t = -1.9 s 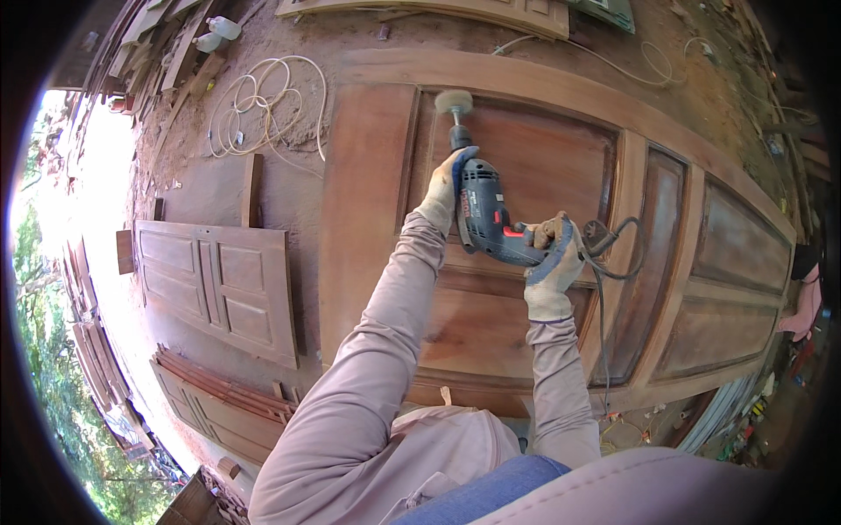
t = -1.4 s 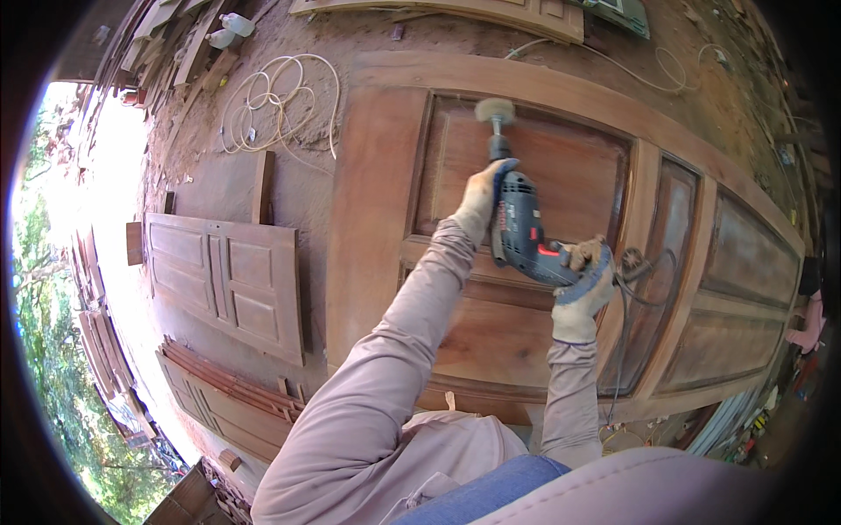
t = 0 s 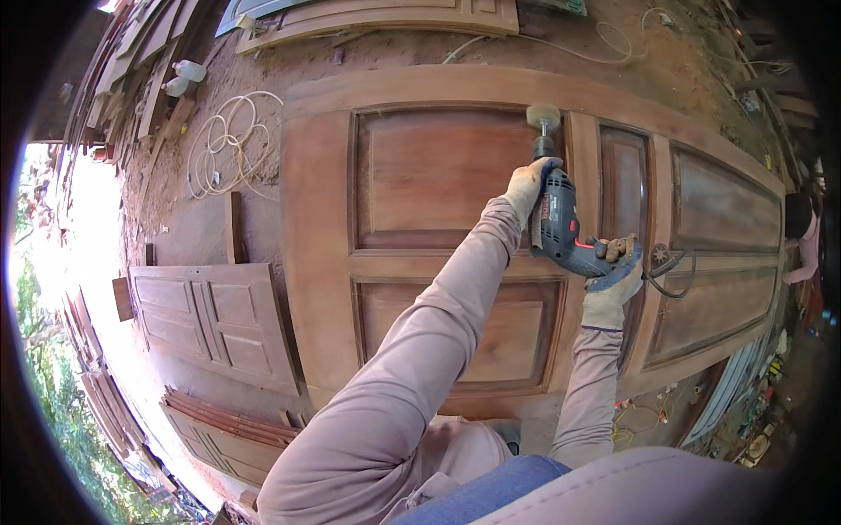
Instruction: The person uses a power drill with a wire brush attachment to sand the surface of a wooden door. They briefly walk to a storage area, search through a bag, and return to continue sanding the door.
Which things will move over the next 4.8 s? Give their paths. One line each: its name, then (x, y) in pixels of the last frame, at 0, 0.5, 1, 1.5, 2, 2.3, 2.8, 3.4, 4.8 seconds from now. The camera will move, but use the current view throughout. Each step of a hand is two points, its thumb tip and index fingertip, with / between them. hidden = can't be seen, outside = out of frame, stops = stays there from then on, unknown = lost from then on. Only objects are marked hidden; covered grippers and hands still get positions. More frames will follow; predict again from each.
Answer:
dark blue corded power drill with wire brush: (557, 217) (431, 200) (546, 218) (502, 299) (497, 205) (489, 295) (502, 199) (480, 278) (478, 242)
left hand: (546, 158)/(549, 171) (419, 143)/(431, 156) (552, 163)/(553, 175) (532, 251)/(533, 258) (528, 160)/(528, 171) (523, 248)/(526, 253) (529, 156)/(526, 166) (518, 235)/(518, 241) (520, 201)/(516, 207)
right hand: (630, 235)/(619, 250) (515, 194)/(506, 213) (609, 253)/(596, 267) (538, 356)/(520, 368) (545, 265)/(528, 274) (512, 355)/(498, 362) (537, 258)/(517, 266) (503, 346)/(486, 345) (494, 307)/(474, 305)

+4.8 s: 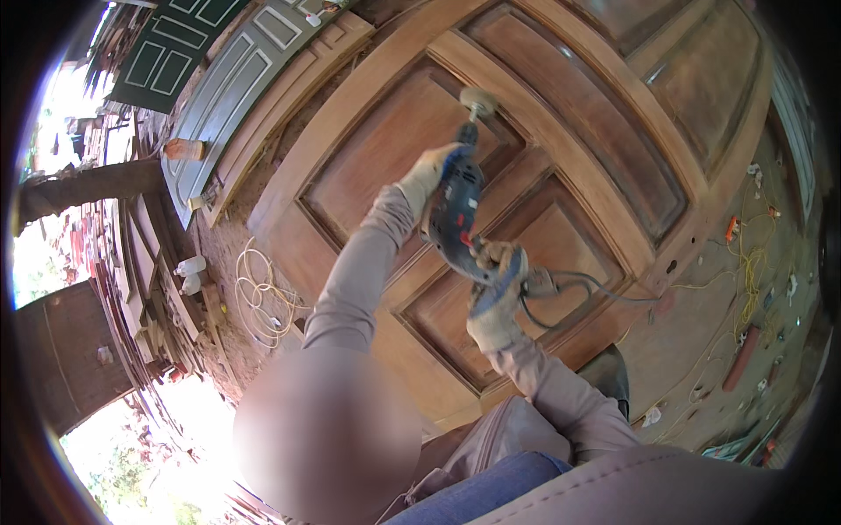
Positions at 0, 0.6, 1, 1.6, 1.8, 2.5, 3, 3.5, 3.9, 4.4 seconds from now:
dark blue corded power drill with wire brush: (456, 209) (445, 190) (452, 204) (426, 164) (433, 187) (599, 243) (572, 64) (573, 54) (567, 57) (518, 15)
left hand: (463, 148)/(469, 154) (449, 131)/(456, 138) (457, 144)/(465, 149) (430, 111)/(439, 116) (441, 128)/(449, 131) (566, 183)/(576, 185) (515, 68)/(533, 57) (528, 80)/(536, 67) (529, 85)/(536, 71) (470, 32)/(475, 28)
right hand: (509, 247)/(492, 261) (511, 218)/(495, 236) (518, 235)/(502, 252) (488, 182)/(476, 199) (488, 212)/(472, 228) (690, 227)/(673, 237) outside outside outside outside

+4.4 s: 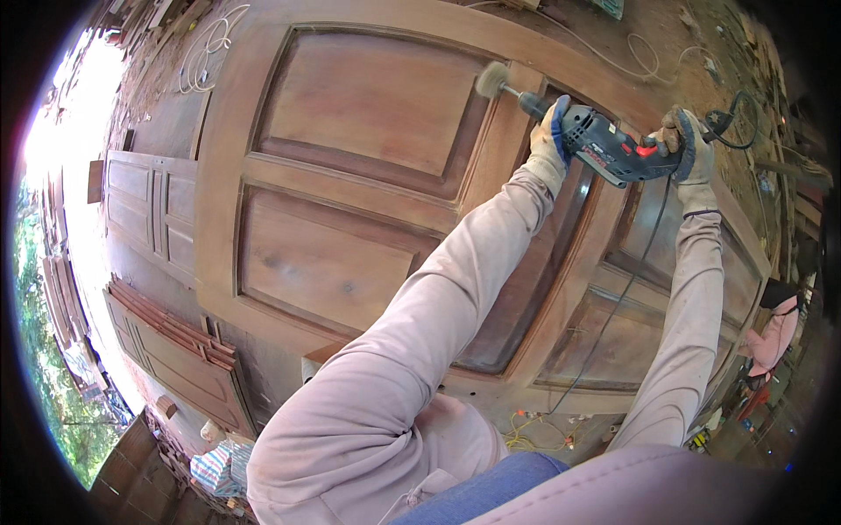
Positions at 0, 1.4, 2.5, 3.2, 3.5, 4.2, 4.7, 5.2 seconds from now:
dark blue corded power drill with wire brush: (599, 143) (588, 168) (597, 123) (593, 127) (591, 140) (578, 203) (582, 163) (565, 200)
left hand: (556, 100)/(565, 104) (540, 137)/(555, 137) (551, 87)/(562, 89) (544, 98)/(561, 97) (543, 113)/(561, 110) (526, 163)/(545, 162) (541, 113)/(549, 122) (528, 151)/(540, 154)
right hand: (676, 119)/(663, 114) (658, 106)/(651, 121) (670, 79)/(661, 92) (663, 78)/(657, 91) (662, 79)/(656, 93) (659, 156)/(650, 172) (667, 133)/(655, 147) (655, 191)/(642, 205)

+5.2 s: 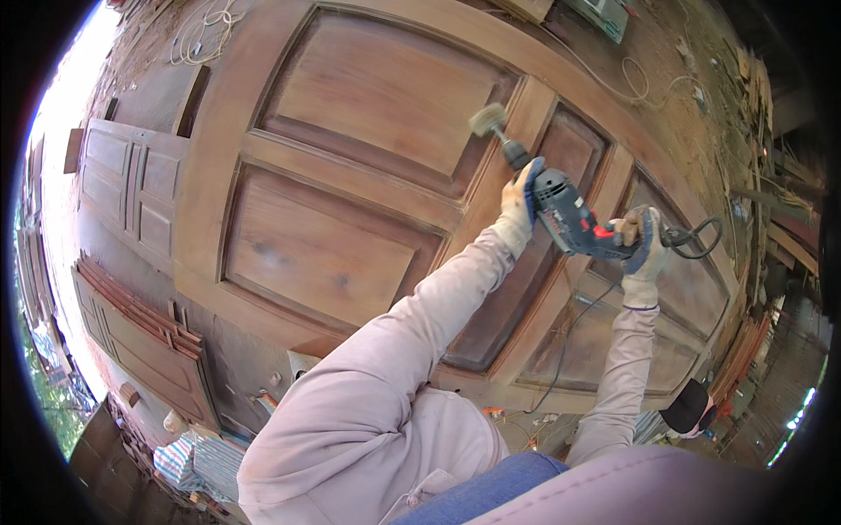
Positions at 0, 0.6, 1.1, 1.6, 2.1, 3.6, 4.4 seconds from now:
dark blue corded power drill with wire brush: (564, 211) (416, 273) (377, 185) (370, 211) (352, 276) (385, 96) (407, 69)
left hand: (533, 162)/(541, 165) (457, 221)/(454, 232) (437, 162)/(437, 167) (441, 177)/(432, 190) (392, 220)/(388, 235) (357, 76)/(370, 77) (383, 42)/(392, 46)
right hand: (648, 212)/(635, 223) (437, 343)/(440, 334) (368, 247)/(365, 247) (365, 268)/(361, 268) (393, 347)/(370, 349) (447, 23)/(442, 48) (475, 5)/(466, 25)

